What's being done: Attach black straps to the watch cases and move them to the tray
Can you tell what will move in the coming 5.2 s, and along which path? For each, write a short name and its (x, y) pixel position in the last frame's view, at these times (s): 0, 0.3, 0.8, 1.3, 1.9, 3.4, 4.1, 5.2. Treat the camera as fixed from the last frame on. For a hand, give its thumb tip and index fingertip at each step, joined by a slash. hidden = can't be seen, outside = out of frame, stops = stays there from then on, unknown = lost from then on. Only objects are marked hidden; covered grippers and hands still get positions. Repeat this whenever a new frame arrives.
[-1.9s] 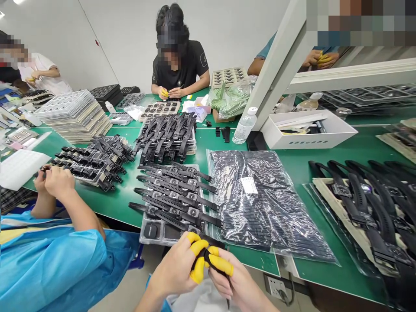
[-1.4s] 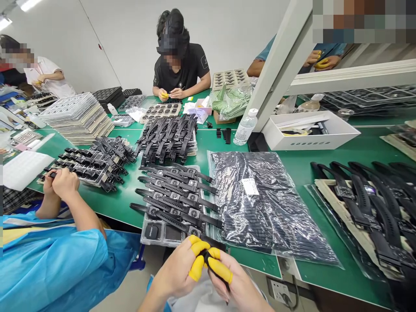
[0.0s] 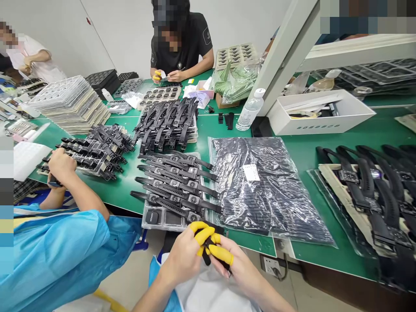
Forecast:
black square watch case: (205, 240) (205, 243) (208, 241) (207, 246) (208, 247) (172, 217) (165, 218) (165, 218)
black watch strap: (221, 259) (222, 263) (225, 260) (226, 267) (224, 261) (186, 224) (183, 229) (183, 229)
clear plastic bag of black straps: (260, 186) (260, 186) (260, 186) (260, 186) (260, 186) (260, 186) (260, 186) (253, 181)
clear tray of strapped watches: (174, 191) (174, 191) (174, 191) (174, 191) (174, 191) (174, 191) (175, 199) (167, 203)
left hand: (197, 246)/(213, 230) (197, 249)/(215, 233) (204, 251)/(216, 233) (206, 256)/(216, 247) (207, 256)/(218, 245) (157, 206)/(159, 207) (189, 234)/(184, 215) (183, 235)/(180, 213)
right hand: (209, 242)/(208, 252) (209, 246)/(210, 257) (215, 241)/(210, 249) (213, 246)/(209, 254) (215, 246)/(212, 252) (194, 228)/(195, 227) (212, 185)/(210, 187) (218, 181)/(220, 186)

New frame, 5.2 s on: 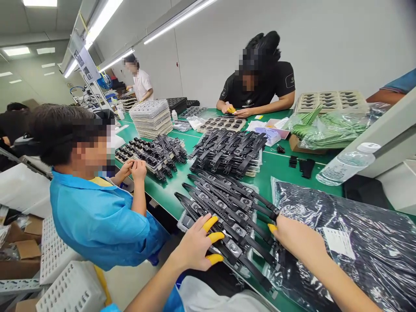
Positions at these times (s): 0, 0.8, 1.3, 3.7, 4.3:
clear plastic bag of black straps: (344, 251) (356, 254) (364, 256) (375, 274) (376, 275)
left hand: (222, 261)/(224, 236) (297, 249)/(284, 230) (294, 235)/(342, 247) (308, 231)/(300, 231) (305, 232)/(297, 235)

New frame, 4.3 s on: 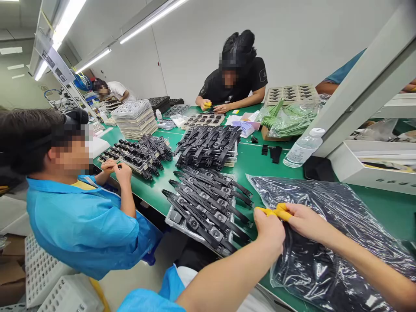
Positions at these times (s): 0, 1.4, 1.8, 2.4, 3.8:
clear plastic bag of black straps: (325, 236) (378, 239) (362, 237) (346, 236) (346, 235)
left hand: (274, 210)/(269, 214) (270, 211)/(266, 209) (304, 226)/(305, 213) (323, 294)/(313, 265) (301, 280)/(310, 250)
right hand: (274, 213)/(283, 220) outside (350, 215)/(346, 216) (292, 245)/(282, 199) (270, 230)/(271, 197)

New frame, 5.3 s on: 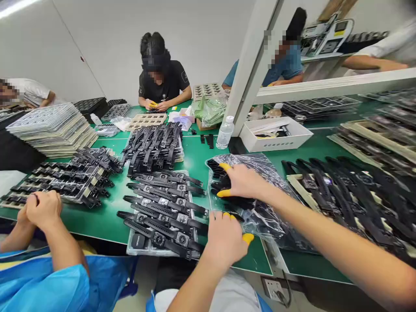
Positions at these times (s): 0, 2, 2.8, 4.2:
black square watch case: (138, 241) (195, 257) (202, 260) (192, 269)
black watch strap: hidden hidden (215, 279) (207, 272)
left hand: (249, 238)/(235, 226) (193, 265)/(201, 246) (193, 268)/(207, 250) (196, 271)/(195, 264)

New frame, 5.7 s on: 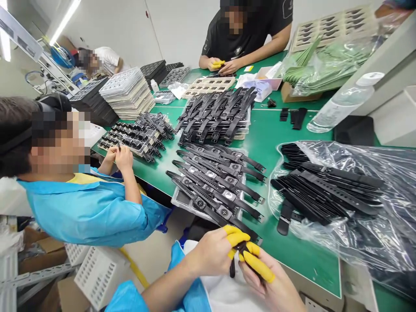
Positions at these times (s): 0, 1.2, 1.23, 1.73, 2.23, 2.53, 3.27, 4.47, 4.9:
black square watch case: (240, 247) (185, 203) (184, 201) (182, 197) (183, 198) (183, 198) (190, 195) (184, 209) (204, 217)
black watch strap: (254, 268) (202, 217) (200, 213) (195, 205) (197, 211) (197, 211) (206, 207) (202, 222) (227, 246)
clear tray of strapped watches: (212, 182) (212, 182) (212, 182) (212, 182) (208, 188) (209, 187) (207, 188) (207, 196) (252, 214)
left hand: (235, 253)/(250, 240) (172, 203)/(178, 206) (170, 199)/(175, 203) (173, 189)/(173, 188) (197, 230)/(201, 221) (198, 227)/(201, 221) (201, 222)/(200, 218) (204, 235)/(202, 237) (236, 266)/(227, 260)
right hand: (247, 249)/(244, 263) (216, 229)/(215, 232) (212, 224)/(211, 226) (203, 208)/(205, 206) (229, 156)/(236, 153) (223, 154)/(230, 152) (226, 150)/(229, 150) (221, 150)/(224, 153) (311, 160)/(314, 157)

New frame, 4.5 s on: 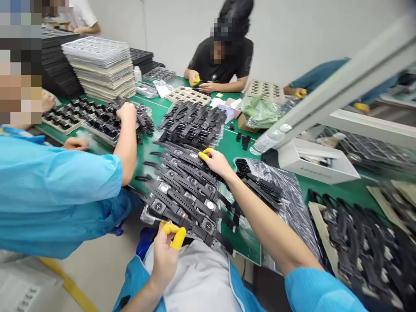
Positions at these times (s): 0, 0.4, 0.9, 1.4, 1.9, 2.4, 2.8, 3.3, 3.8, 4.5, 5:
black square watch case: (159, 207) (183, 214) hidden hidden hidden hidden hidden hidden hidden hidden hidden
black watch strap: (177, 219) (203, 240) hidden hidden hidden hidden hidden hidden hidden hidden hidden
clear tray of strapped watches: (185, 194) (221, 209) outside (391, 258) (388, 256) (386, 240) stops
black square watch case: hidden hidden (212, 159) (212, 159) (212, 159) (212, 159) (212, 159) (206, 159) (211, 159) (219, 164) (223, 162)
black watch strap: hidden hidden hidden hidden hidden (274, 190) (250, 182) (222, 174) (229, 176) (233, 176) (235, 177)
left hand: (185, 231)/(180, 234) (210, 256)/(201, 252) (382, 246)/(372, 250) (341, 226)/(343, 227) (346, 236)/(337, 233) unknown
right hand: (198, 154)/(199, 156) (262, 170)/(262, 168) outside outside outside (273, 190)/(271, 183) (257, 182)/(256, 180) (227, 160)/(224, 164) (229, 163)/(225, 169) (230, 163)/(227, 169) (236, 162)/(233, 165)

